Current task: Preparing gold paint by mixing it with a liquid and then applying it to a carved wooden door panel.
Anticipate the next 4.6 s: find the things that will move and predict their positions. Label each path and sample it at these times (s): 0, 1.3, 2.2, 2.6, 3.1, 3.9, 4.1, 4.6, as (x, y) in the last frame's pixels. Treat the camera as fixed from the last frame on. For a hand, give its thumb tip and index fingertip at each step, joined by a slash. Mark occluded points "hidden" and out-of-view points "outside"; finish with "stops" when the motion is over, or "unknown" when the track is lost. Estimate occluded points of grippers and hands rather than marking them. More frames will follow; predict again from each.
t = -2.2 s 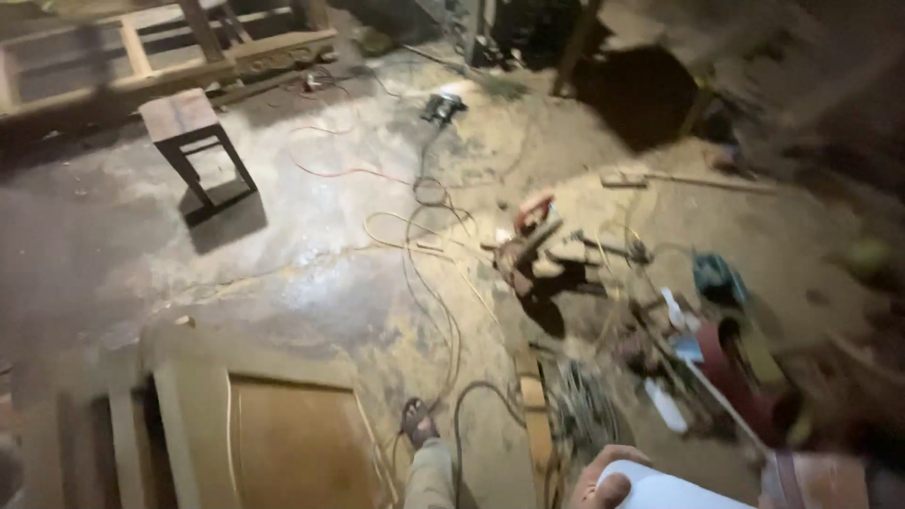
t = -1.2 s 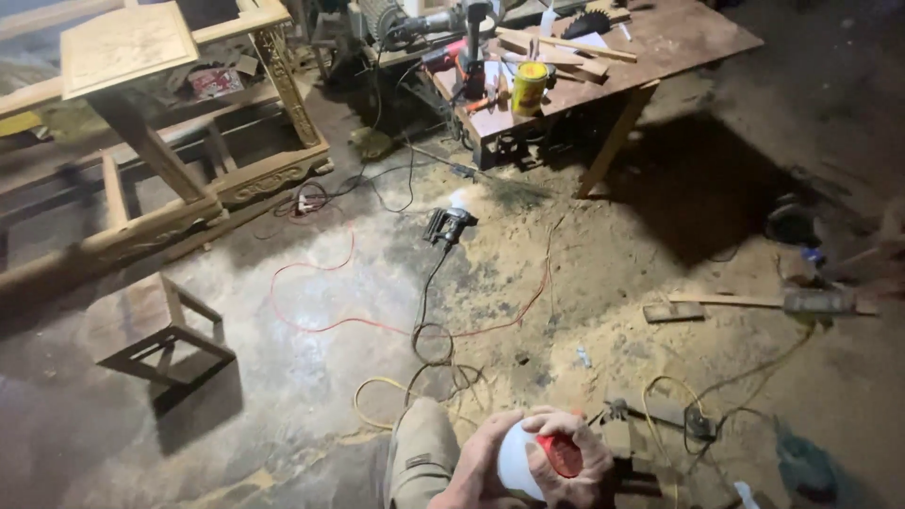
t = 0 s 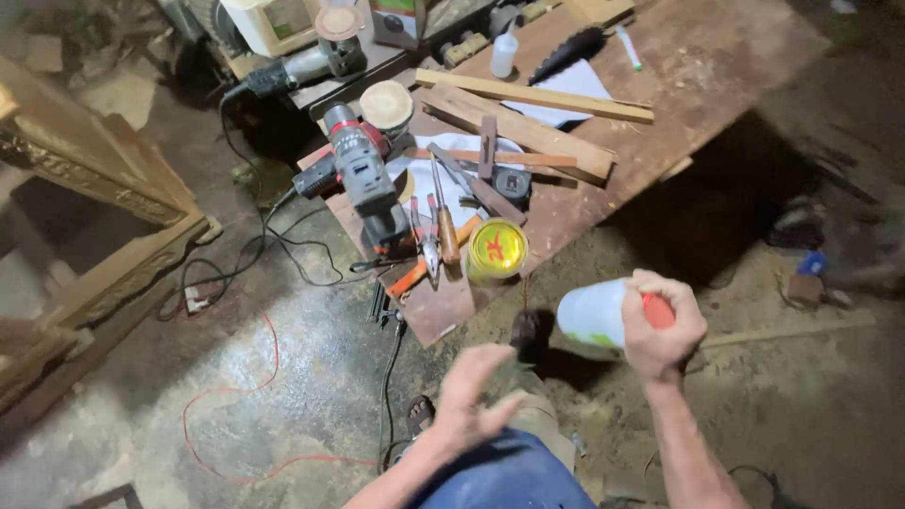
white plastic bottle: (601, 314) (576, 173) (576, 173) (586, 166) (545, 239) (473, 338) (476, 338) (485, 323)
red bottle cap: (656, 311) (601, 155) (601, 155) (618, 153) (589, 206) (502, 294) (507, 292) (521, 293)
round metal can lid: (498, 246) (500, 249) (446, 292) (439, 302) stops
left hand: (524, 391)/(510, 348) (512, 277)/(504, 222) (466, 308)/(433, 289) (459, 324)/(420, 296) (547, 301)/(508, 253) (476, 385)/(436, 344) (480, 384)/(442, 343) (488, 356)/(458, 313)
right hand: (633, 289)/(639, 286) (513, 287)/(499, 223) (592, 197)/(631, 145) (587, 191)/(618, 141) (571, 230)/(549, 197) (516, 325)/(510, 311) (522, 336)/(507, 309) (528, 339)/(505, 291)

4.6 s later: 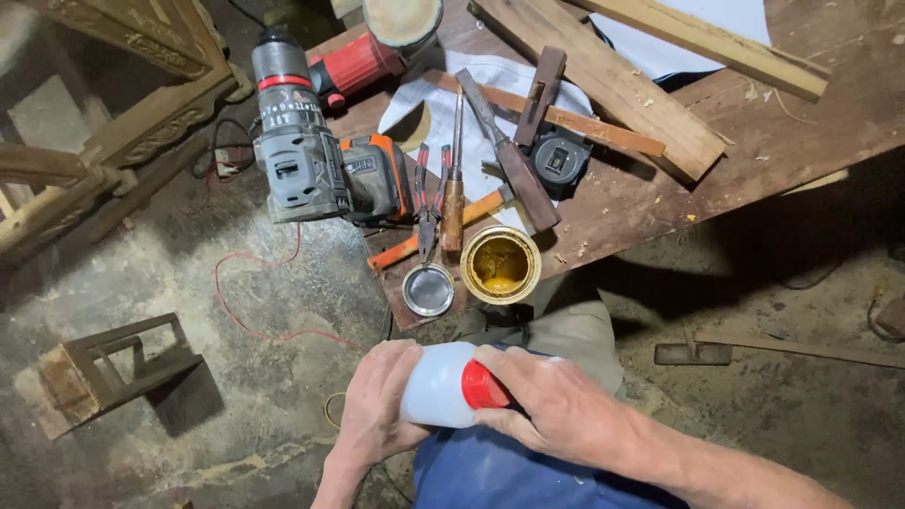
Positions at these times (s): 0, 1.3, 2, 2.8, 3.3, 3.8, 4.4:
white plastic bottle: (440, 385) (431, 353) (435, 365) (426, 331) (428, 317) (424, 309) (422, 295)
red bottle cap: (484, 385) (476, 360) (487, 379) (574, 337) (567, 338) (576, 336) (588, 337)
left hand: (438, 412)/(417, 352) (426, 382)/(414, 316) (425, 384)/(423, 324) (423, 363)/(397, 301) (428, 351)/(397, 291) (417, 339)/(394, 282) (387, 298)/(398, 270)
right hand: (479, 434)/(473, 359) (468, 416)/(466, 334) (467, 405)/(465, 383) (568, 366)/(548, 336) (552, 363)/(540, 328) (555, 359)/(551, 323) (564, 361)/(564, 323)

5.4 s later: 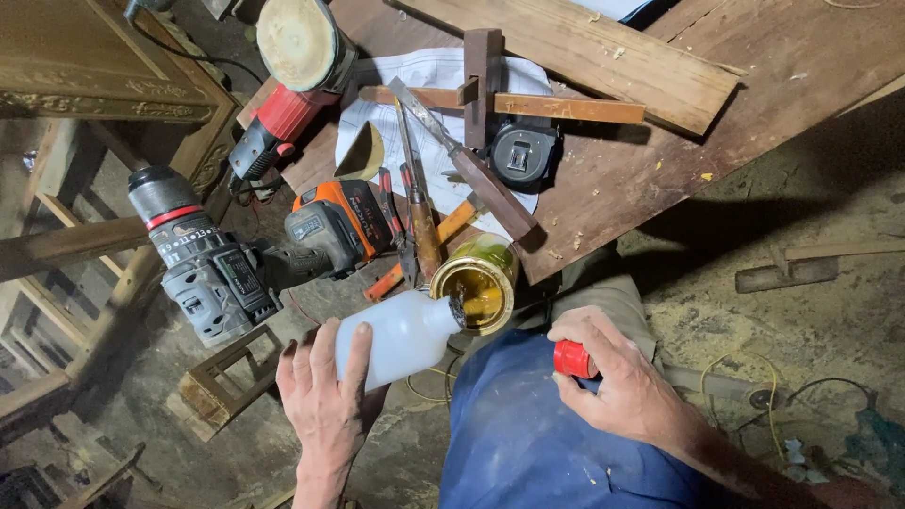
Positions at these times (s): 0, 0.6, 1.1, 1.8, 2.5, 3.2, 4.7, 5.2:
white plastic bottle: (396, 338) (395, 335) (395, 335) (421, 345) (475, 355) (569, 386) (864, 10) (834, 0)
red bottle cap: (574, 359) (575, 358) (577, 356) (582, 328) (473, 353) (625, 429) outside outside
narrow chisel with light brown wooden handle: (420, 211) (420, 211) (420, 211) (420, 211) (420, 211) (420, 211) (420, 211) (419, 192)
left hand: (377, 350)/(358, 328) (363, 346)/(361, 328) (359, 343)/(358, 326) (421, 387)/(375, 329) (445, 429)/(410, 352) outside/(477, 441) (855, 74)/outside (436, 210)/(410, 203)
right hand: (561, 375)/(552, 339) (561, 374)/(555, 336) (563, 372)/(558, 336) (558, 360)/(557, 304) (457, 414)/(430, 354) outside/(564, 425) outside outside

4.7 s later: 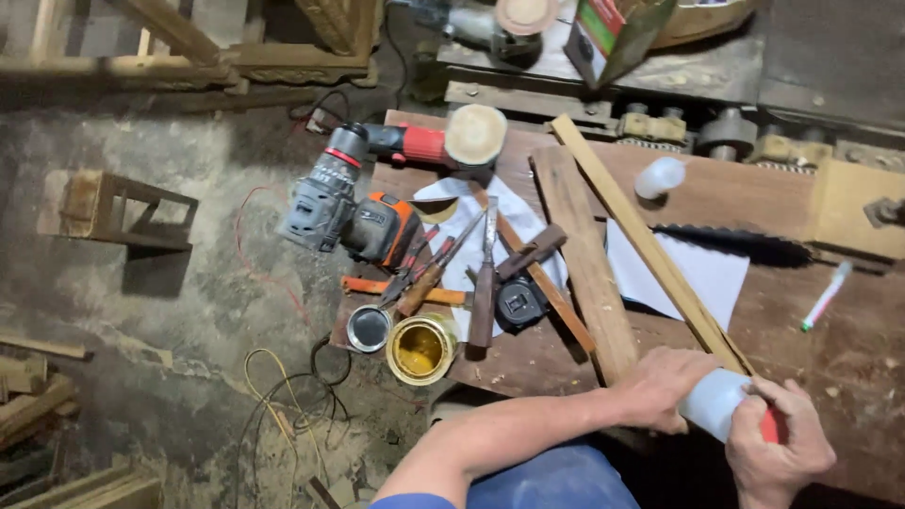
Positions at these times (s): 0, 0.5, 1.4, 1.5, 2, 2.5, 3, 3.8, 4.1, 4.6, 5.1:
white plastic bottle: (720, 404) (703, 384) stops
red bottle cap: (771, 424) (756, 410) stops
yellow can of gold paint: (423, 349) (423, 349) (409, 350) (400, 350) (384, 344) (383, 345) (385, 345) (392, 352) (401, 352) (433, 352) (431, 353)
narrow chisel with light brown wooden handle: (431, 276) (445, 259) (344, 378) (333, 384) (315, 376) (332, 387) (334, 376) (332, 377) (352, 385) (384, 378) (388, 357)
left hand: (692, 429)/(728, 373) (444, 279)/(434, 259) (350, 359)/(386, 358) (330, 370)/(379, 355) (347, 382)/(352, 349) (360, 390)/(358, 366) (361, 382)/(359, 358) (359, 385)/(358, 362) (375, 387)/(374, 365) (395, 383)/(400, 367) (410, 370)/(413, 352)
right hand: (766, 399)/(758, 386) (770, 437)/(824, 419) (382, 369)/(433, 326) (374, 374)/(416, 327) (363, 371)/(392, 328) (360, 373)/(398, 328) (363, 375)/(399, 329) (370, 382)/(408, 337) (380, 375)/(424, 337) (403, 368)/(464, 335) (402, 368)/(461, 335)

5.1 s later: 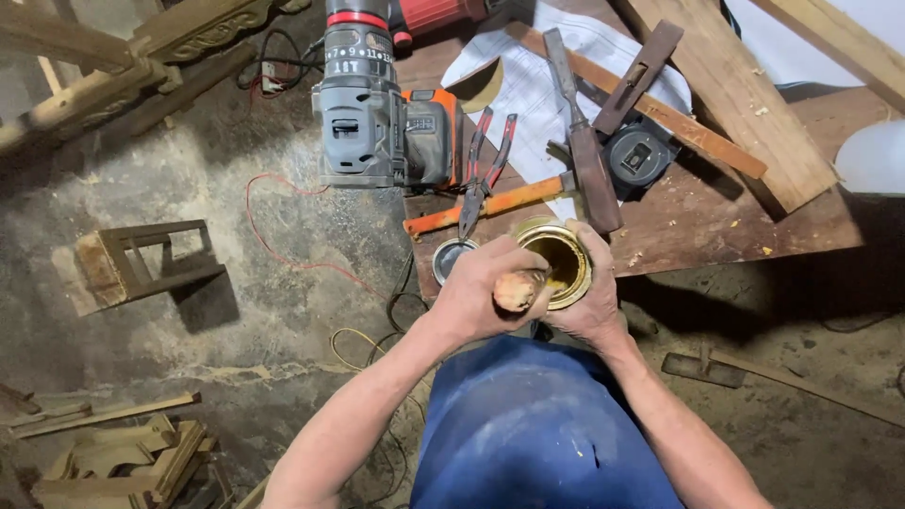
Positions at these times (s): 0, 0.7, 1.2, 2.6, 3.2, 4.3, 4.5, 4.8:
narrow chisel with light brown wooden handle: (520, 288) (514, 313) (521, 308) (537, 297) (545, 308) (533, 298) (529, 300) (519, 278)
left hand: (553, 293)/(549, 269) (544, 308)/(544, 283) (549, 302)/(547, 284) (578, 281)/(571, 286) (586, 284)/(581, 290) (580, 282)/(576, 284) (576, 288)/(572, 282) (569, 264)/(562, 257)
right hand: (523, 294)/(584, 227) (517, 297)/(578, 230) (505, 287)/(568, 219) (530, 295)/(581, 234) (532, 296)/(581, 236) (529, 295)/(580, 233) (530, 293)/(578, 230) (521, 298)/(570, 232)

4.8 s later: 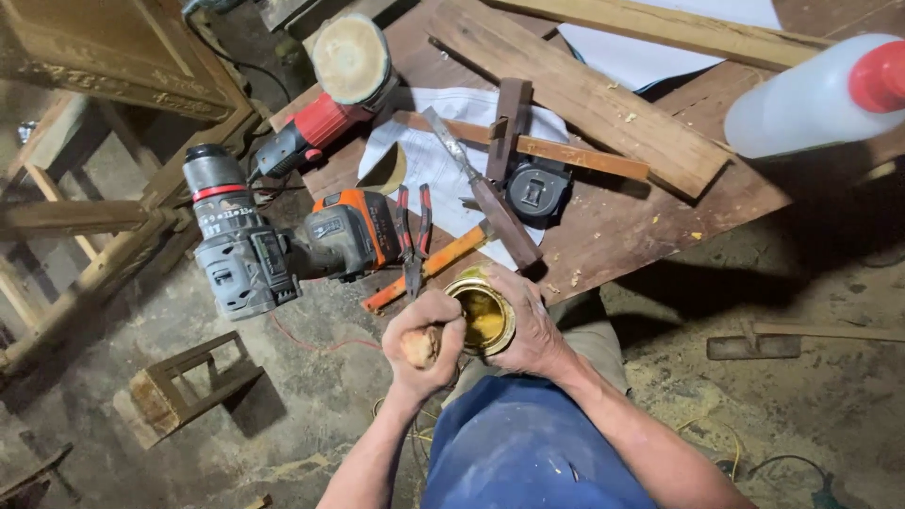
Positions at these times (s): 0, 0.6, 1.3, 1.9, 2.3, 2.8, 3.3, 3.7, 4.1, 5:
narrow chisel with light brown wooden handle: (423, 344) (444, 357) (432, 346) (432, 326) (427, 358) (423, 349) (422, 354) (426, 364) (430, 352) (440, 354)
left hand: (465, 317)/(458, 312) (488, 352)/(489, 345) (473, 342)/(471, 328) (482, 319)/(480, 312) (472, 334)/(465, 335) (463, 321)/(458, 320) (458, 324)/(457, 330) (474, 337)/(473, 342) (474, 336)/(478, 329) (476, 324)/(478, 323)
right hand: (466, 348)/(486, 277) (464, 362)/(489, 277) (464, 347)/(487, 280) (470, 328)/(487, 277) (461, 338)/(485, 276) (460, 340)/(485, 277) (464, 333)/(489, 277) (460, 339)/(486, 276) (465, 338)/(484, 278) (464, 324)/(480, 276)

